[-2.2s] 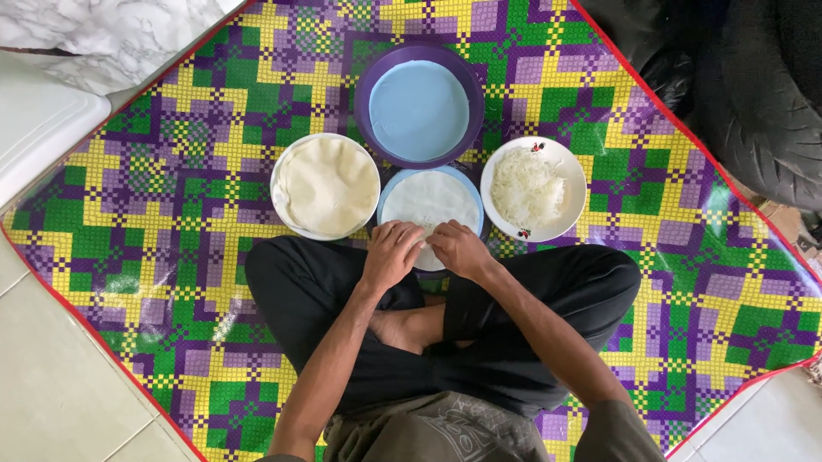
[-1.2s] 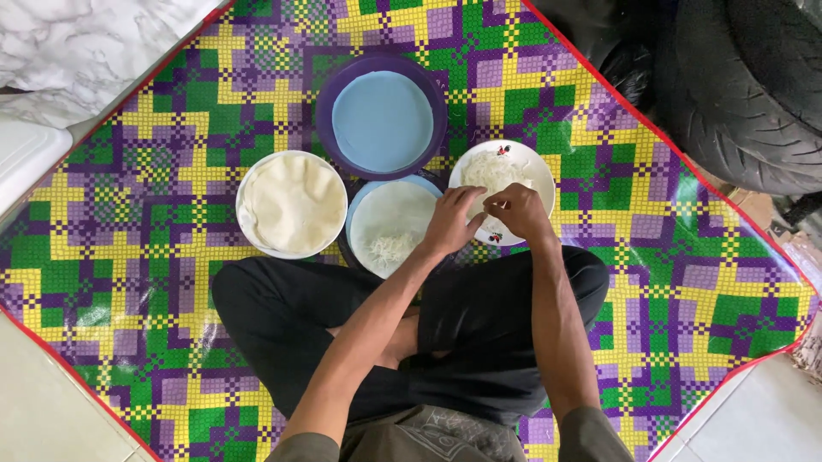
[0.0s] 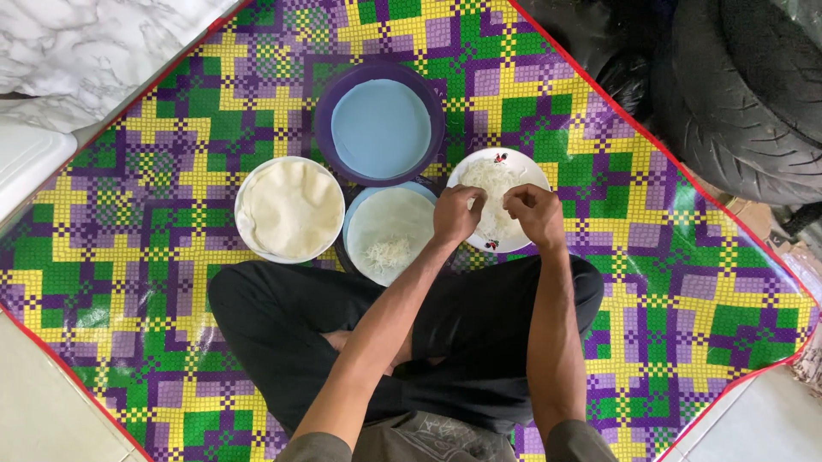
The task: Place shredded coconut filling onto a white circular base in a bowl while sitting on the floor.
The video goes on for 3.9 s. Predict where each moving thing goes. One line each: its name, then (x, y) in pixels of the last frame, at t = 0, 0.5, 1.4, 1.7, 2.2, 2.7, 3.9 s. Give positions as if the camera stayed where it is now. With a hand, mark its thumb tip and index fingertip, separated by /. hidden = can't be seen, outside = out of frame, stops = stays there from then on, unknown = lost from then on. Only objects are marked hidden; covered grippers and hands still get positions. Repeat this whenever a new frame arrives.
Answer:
left hand: (483, 195)/(487, 193) (495, 187)/(496, 182) (394, 219)/(396, 214) (374, 249)/(381, 240) (374, 255)/(379, 251) (382, 258)/(381, 255) (381, 257)/(379, 248)
right hand: (505, 202)/(502, 199) (497, 199)/(491, 195) (433, 245)/(429, 243) (402, 256)/(392, 248) (398, 253)/(386, 242) (390, 252)/(388, 251) (396, 256)/(397, 253)

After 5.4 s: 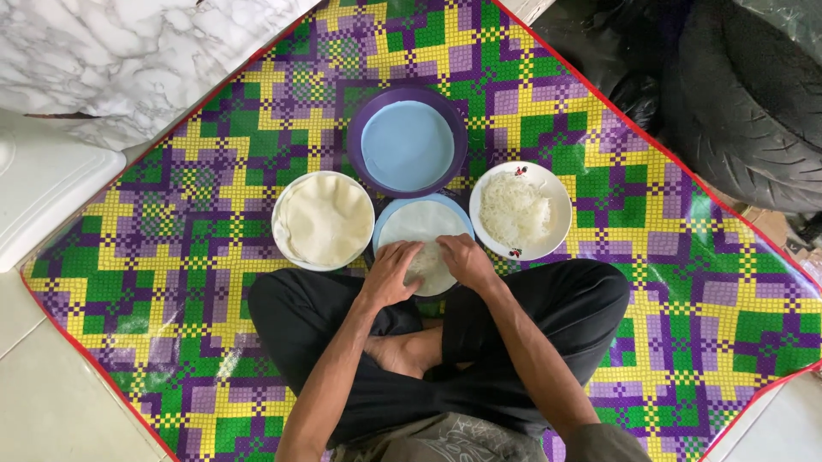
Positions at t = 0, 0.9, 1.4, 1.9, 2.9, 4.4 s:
portion of shredded coconut: (428, 262) (423, 253) (417, 257) (413, 256) (427, 252) (450, 243)
left hand: (421, 279)/(425, 244) (419, 269)/(415, 231) (417, 273)/(415, 240) (414, 268)/(415, 238) (415, 259)/(420, 258) (516, 209)/(513, 187)
right hand: (444, 251)/(435, 239) (443, 254)/(435, 232) (435, 264)/(422, 238) (425, 264)/(422, 245) (439, 260)/(435, 259) (527, 200)/(522, 198)

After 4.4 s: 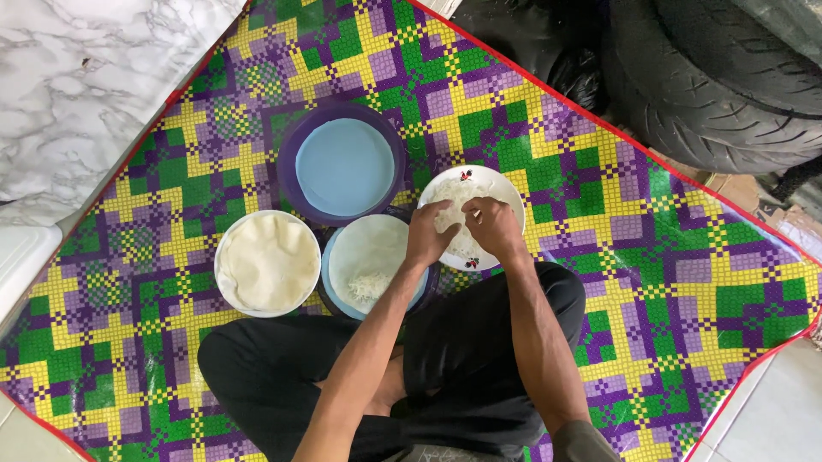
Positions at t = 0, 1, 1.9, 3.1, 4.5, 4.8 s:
portion of shredded coconut: (369, 285) (369, 285) (335, 306) (341, 314) stops
left hand: (458, 225)/(451, 202) (400, 234)/(398, 229) (350, 301)/(344, 304) (411, 238)/(412, 231) (409, 241)/(409, 237) (369, 287)/(369, 287)
right hand: (468, 213)/(463, 211) (449, 224)/(445, 219) (371, 292)/(370, 289) (458, 223)/(450, 207) (420, 241)/(415, 241) (379, 288)/(377, 286)

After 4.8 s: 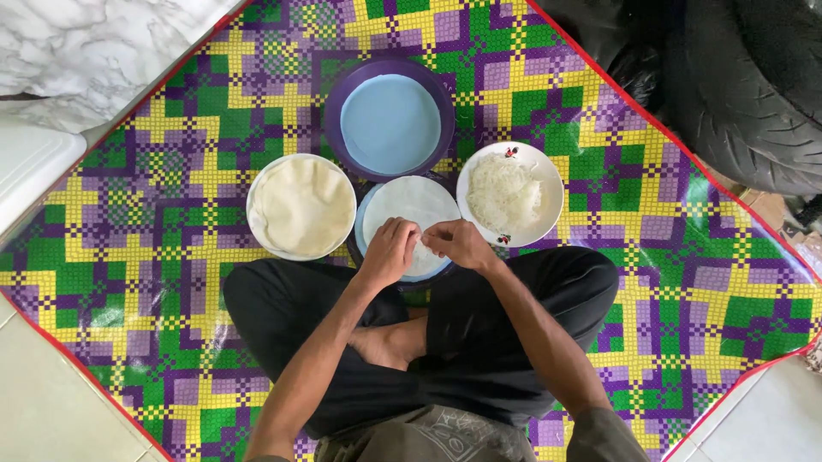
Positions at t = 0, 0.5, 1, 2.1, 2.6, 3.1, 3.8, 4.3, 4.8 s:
portion of shredded coconut: (415, 250) (415, 250) (415, 250) (405, 252) (404, 248) (408, 246) (397, 252) stops
left hand: (418, 235)/(417, 235) (398, 241)/(409, 237) (410, 240)/(412, 233) (405, 242)/(405, 239) (420, 261)/(409, 223) (420, 247)/(409, 235) (409, 267)/(402, 235) (409, 252)/(403, 238) (458, 210)/(440, 220)
right hand: (426, 238)/(421, 237) (424, 241)/(419, 235) (422, 238)/(419, 236) (420, 241)/(420, 233) (424, 239)/(418, 228) (429, 253)/(421, 226) (415, 251)/(412, 237) (423, 243)/(415, 240) (487, 203)/(490, 189)

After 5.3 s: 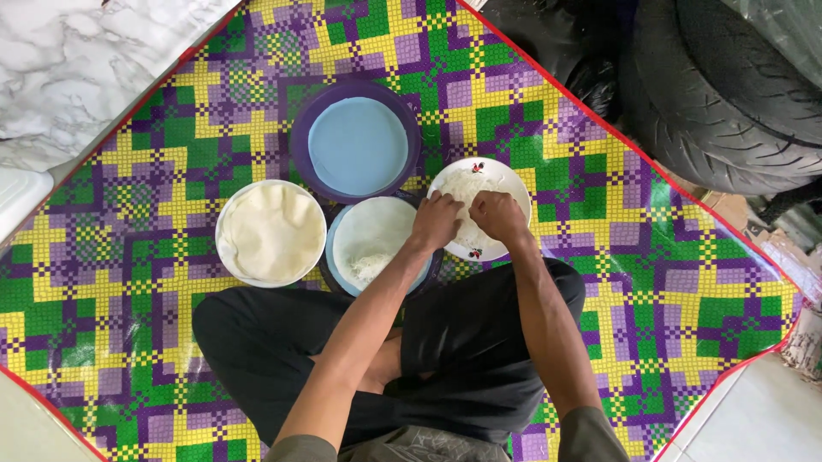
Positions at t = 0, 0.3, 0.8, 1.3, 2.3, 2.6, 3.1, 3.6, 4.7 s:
portion of shredded coconut: (369, 267) (369, 267) (369, 267) (369, 267) (369, 267) (369, 267) (387, 289) (390, 280) (380, 271)
left hand: (462, 221)/(462, 207) (463, 213)/(460, 214) (459, 194)/(460, 193) (461, 205)/(457, 198) (381, 269)/(380, 265) (380, 270)/(382, 265) (382, 274)/(384, 260) (387, 274)/(384, 274) (466, 213)/(471, 204)
right hand: (473, 208)/(473, 209) (473, 220)/(466, 206) (467, 201)/(468, 196) (458, 211)/(456, 207) (397, 271)/(394, 266) (399, 268)/(395, 263) (405, 263)/(395, 253) (398, 269)/(400, 266) (480, 216)/(475, 216)

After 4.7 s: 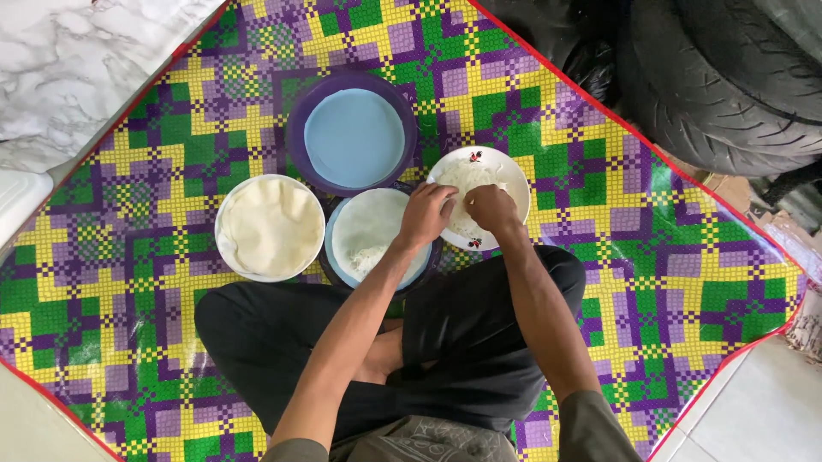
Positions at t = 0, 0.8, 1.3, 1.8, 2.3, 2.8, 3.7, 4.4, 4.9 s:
left hand: (453, 201)/(457, 192) (471, 205)/(470, 162) (475, 190)/(479, 184) (444, 182)/(441, 176) (375, 264)/(380, 250) (372, 277)/(367, 245) (396, 255)/(390, 237) (457, 198)/(453, 188) (457, 193)/(456, 191)
right hand: (469, 204)/(464, 204) (486, 185)/(480, 177) (492, 183)/(486, 177) (455, 210)/(447, 204) (391, 251)/(380, 246) (382, 260)/(377, 256) (410, 233)/(403, 228) (471, 186)/(467, 182) (474, 186)/(471, 182)

